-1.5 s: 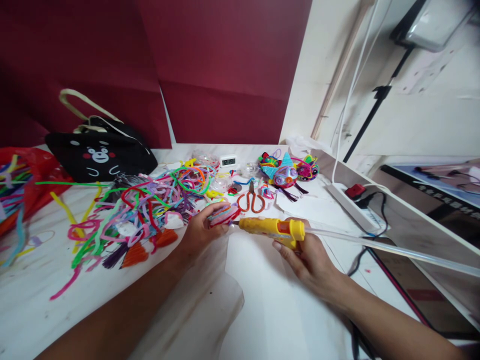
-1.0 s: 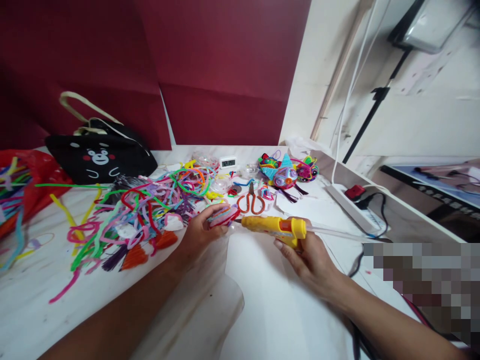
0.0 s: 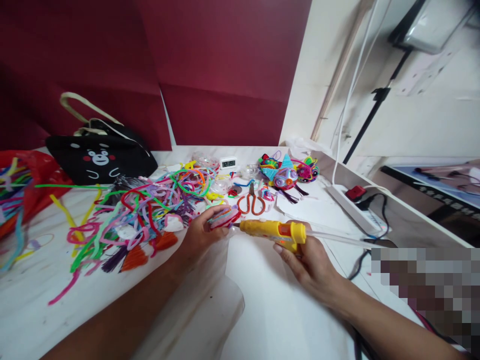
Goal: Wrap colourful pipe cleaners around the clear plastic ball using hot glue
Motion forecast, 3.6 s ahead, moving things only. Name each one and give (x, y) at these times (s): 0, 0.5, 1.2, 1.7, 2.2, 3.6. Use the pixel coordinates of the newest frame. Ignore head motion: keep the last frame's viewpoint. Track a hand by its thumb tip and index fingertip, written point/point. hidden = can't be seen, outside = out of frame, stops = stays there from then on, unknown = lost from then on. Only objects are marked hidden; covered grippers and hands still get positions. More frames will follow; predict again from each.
right hand: (277, 248)/(278, 242) (276, 247)/(280, 241) (275, 247)/(280, 240) (279, 247)/(282, 244) (277, 244)/(290, 243) unknown

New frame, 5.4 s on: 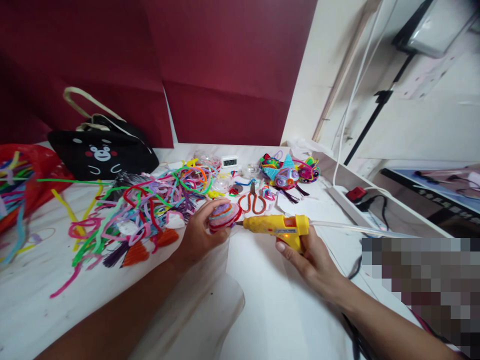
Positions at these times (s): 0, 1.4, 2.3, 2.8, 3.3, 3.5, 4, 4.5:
yellow hot glue gun: (282, 226) (283, 222) (264, 247) (243, 248) stops
right hand: (276, 243)/(287, 242) (277, 239)/(285, 233) (253, 245)/(255, 242) (222, 231)/(238, 234) (226, 231)/(238, 236) (232, 232)/(238, 237) (236, 233)/(239, 239) (236, 235)/(243, 238)

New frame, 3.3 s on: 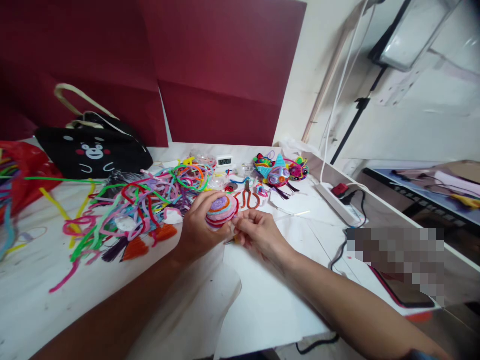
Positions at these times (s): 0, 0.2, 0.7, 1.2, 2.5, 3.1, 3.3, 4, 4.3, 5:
clear plastic ball wrapped in pipe cleaners: (222, 210) (222, 211) (224, 211) (224, 211) (238, 208) (237, 208) (238, 209) (249, 175) (243, 161) (228, 176)
left hand: (224, 218)/(226, 195) (224, 217)/(226, 196) (225, 218)/(227, 197) (226, 218)/(227, 197) (237, 222)/(232, 196) (236, 225)/(233, 200) (235, 226)/(233, 202) (216, 204)/(219, 196) (213, 203)/(218, 200) (210, 209)/(213, 204)
right hand: (225, 221)/(236, 226) (230, 222)/(236, 227) (233, 223)/(236, 228) (234, 224)/(240, 227) (249, 212)/(256, 217) (248, 212)/(256, 218) (248, 213)/(255, 219) (262, 176)/(270, 183) (255, 163)/(262, 170) (235, 191)/(237, 190)

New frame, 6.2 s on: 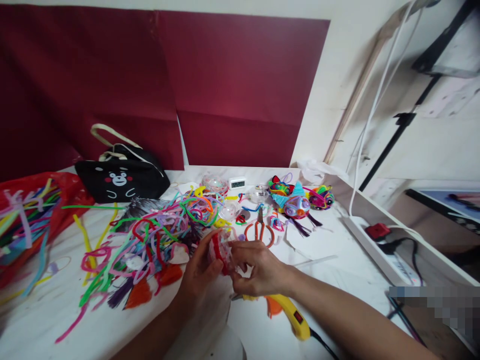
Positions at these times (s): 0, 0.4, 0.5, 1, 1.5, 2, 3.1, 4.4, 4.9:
tangle of colourful pipe cleaners: (156, 240) (156, 240) (156, 240) (156, 240) (156, 240) (156, 240) (156, 240) (156, 240) (141, 249)
left hand: (221, 260)/(219, 232) (220, 258)/(220, 232) (219, 257)/(220, 232) (229, 264)/(220, 228) (228, 260)/(220, 230) (226, 260)/(217, 229) (230, 267)/(222, 232) (230, 264)/(228, 246) unknown
right hand: (236, 278)/(247, 278) (235, 282)/(246, 278) (234, 280)/(246, 279) (234, 259)/(235, 255) (234, 259)/(233, 255) (226, 264)/(230, 260) (229, 271)/(231, 270) (156, 229)/(142, 241) (145, 205)/(147, 211)

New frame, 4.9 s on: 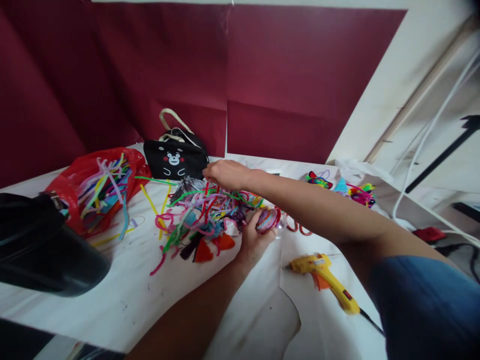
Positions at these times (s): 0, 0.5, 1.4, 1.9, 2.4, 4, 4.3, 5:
clear plastic ball wrapped in pipe cleaners: hidden hidden (263, 214) (265, 217) (267, 216) (278, 230) (279, 231) (281, 237)
red-orange pipe cleaner: (207, 187) (243, 176) (261, 193) (262, 192) (262, 191) hidden hidden hidden
right hand: (211, 177)/(210, 183) (251, 160)/(251, 164) (264, 193)/(271, 192) (270, 186)/(273, 187) (265, 186)/(273, 186) (255, 184)/(249, 186) (252, 193)/(254, 198) (216, 182)/(216, 175)

